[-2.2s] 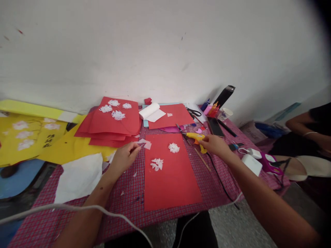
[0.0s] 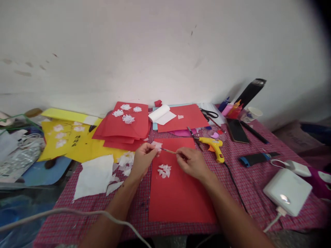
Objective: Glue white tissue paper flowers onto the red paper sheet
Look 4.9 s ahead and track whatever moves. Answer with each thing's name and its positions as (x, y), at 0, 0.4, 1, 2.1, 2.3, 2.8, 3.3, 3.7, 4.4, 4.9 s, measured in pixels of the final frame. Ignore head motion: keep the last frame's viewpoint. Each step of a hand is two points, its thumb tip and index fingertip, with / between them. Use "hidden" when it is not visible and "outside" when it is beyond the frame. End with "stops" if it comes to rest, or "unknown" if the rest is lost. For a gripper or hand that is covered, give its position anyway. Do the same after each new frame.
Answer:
small white tissue paper square: (158, 147) (160, 148) (161, 149) (161, 152) (161, 153) (162, 153) (164, 160) hidden hidden hidden
left hand: (158, 149)/(155, 150) (160, 151)/(158, 150) (160, 150)/(159, 147) (161, 151)/(161, 148) (161, 153)/(163, 149) (162, 153)/(162, 149) (165, 163)/(168, 161) (161, 160)/(166, 159) (160, 156)/(164, 152) (162, 159)/(163, 159)
right hand: (179, 156)/(177, 158) (179, 156)/(177, 159) (179, 157)/(177, 159) (176, 160)/(175, 160) (176, 160)/(175, 163) (183, 154)/(180, 150) (180, 150)/(176, 151) (188, 145)/(183, 146) (174, 158)/(176, 163) (172, 160)/(173, 164)

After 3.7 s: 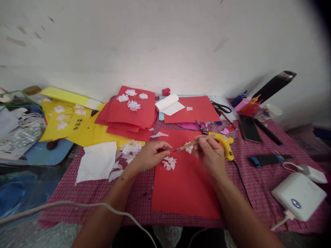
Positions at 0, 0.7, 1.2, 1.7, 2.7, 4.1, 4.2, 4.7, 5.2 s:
thin wooden stick tool: (191, 144) (184, 152) (184, 152) (184, 152) (189, 151) (190, 152) (190, 152) (189, 153) (183, 156)
left hand: (168, 152)/(173, 151) (167, 148)/(171, 144) (169, 151)/(170, 151) (168, 157)/(168, 158) (169, 162)/(171, 168) (166, 165)/(170, 169) (166, 166)/(169, 170) (167, 168)/(169, 172) (166, 166)/(167, 170)
right hand: (200, 139)/(195, 139) (184, 151)/(186, 157) (181, 153)/(181, 157) (182, 152)/(185, 158) (189, 149)/(191, 155) (190, 149)/(191, 155) (190, 149)/(191, 155) (188, 151)/(189, 157) (180, 156)/(181, 161)

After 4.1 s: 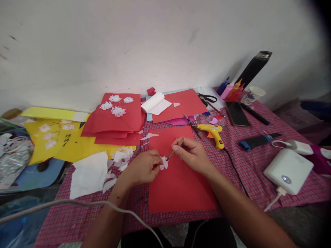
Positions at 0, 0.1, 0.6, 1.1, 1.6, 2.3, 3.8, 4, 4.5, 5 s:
thin wooden stick tool: (175, 149) (175, 149) (174, 151) (170, 155) (170, 155) (171, 154) (170, 155) (173, 152) stops
right hand: (174, 147)/(178, 152) (174, 147)/(178, 152) (173, 150)/(175, 155) (167, 155)/(169, 160) (168, 155)/(170, 159) (169, 153)/(171, 158) stops

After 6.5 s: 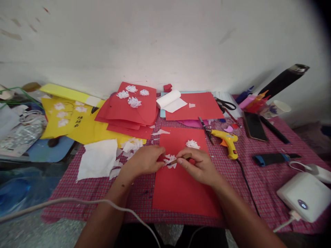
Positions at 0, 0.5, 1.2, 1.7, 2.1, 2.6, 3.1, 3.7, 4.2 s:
thin wooden stick tool: (179, 160) (183, 155) (181, 156) (182, 155) (183, 153) (187, 151) (188, 149) (191, 147) (193, 142)
small white tissue paper square: hidden hidden hidden hidden (133, 160) (133, 160) (133, 159) (145, 155) (164, 148)
left hand: (164, 162)/(161, 159) (160, 159)/(163, 161) (160, 155)/(167, 153) (159, 151)/(165, 151) (133, 139)/(133, 137) (133, 163)/(134, 159) (135, 161)/(135, 165) (145, 151)/(143, 154) (166, 148)/(166, 146)
right hand: (179, 159)/(178, 162) (185, 154)/(185, 158) (181, 155)/(180, 155) (181, 154)/(180, 155) (184, 153)/(184, 156) (190, 148)/(189, 151) (193, 143)/(192, 147) (194, 142)/(191, 145) (201, 138)/(197, 140)

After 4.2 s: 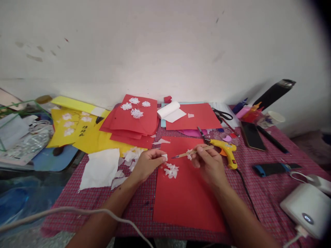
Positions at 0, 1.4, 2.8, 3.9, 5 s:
small white tissue paper square: (164, 158) (164, 158) (158, 169) stops
left hand: (167, 158)/(166, 156) (166, 157)/(166, 163) (154, 159)/(159, 159) (167, 150)/(166, 146) (165, 153)/(165, 150)
right hand: (198, 148)/(196, 151) (195, 150)/(192, 151) (195, 148)/(194, 146) (193, 152)/(191, 150) (204, 145)/(205, 151)

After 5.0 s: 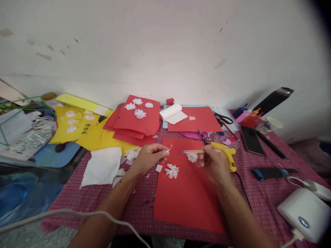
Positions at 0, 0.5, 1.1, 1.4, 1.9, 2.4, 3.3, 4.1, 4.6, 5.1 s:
thin wooden stick tool: (198, 152) (190, 152) (196, 148) (191, 151) (191, 152) (191, 152) (190, 155) (187, 156) (195, 155) (191, 155)
small white tissue paper square: (159, 168) (159, 168) (159, 168) (159, 168) (159, 168) (159, 169) (180, 161) (177, 163) (176, 161) (179, 163)
thin white tissue paper scrap: (169, 149) (170, 152) (151, 136) (136, 157) (112, 191) stops
left hand: (167, 152)/(167, 150) (171, 155)/(171, 152) (151, 142)/(151, 145) (124, 169)/(125, 177) (116, 193)/(117, 186) (158, 172)/(160, 173) (180, 162)/(176, 162) (178, 165)/(176, 167) (178, 163)/(176, 165) (178, 170)/(179, 170)
right hand: (205, 146)/(205, 152) (196, 148)/(195, 153) (203, 146)/(199, 147) (201, 147)/(197, 149) (198, 148)/(194, 150) (195, 153)/(194, 150) (183, 161)/(187, 160) (181, 162)/(184, 161) (186, 164)/(191, 162) (182, 161)/(188, 161)

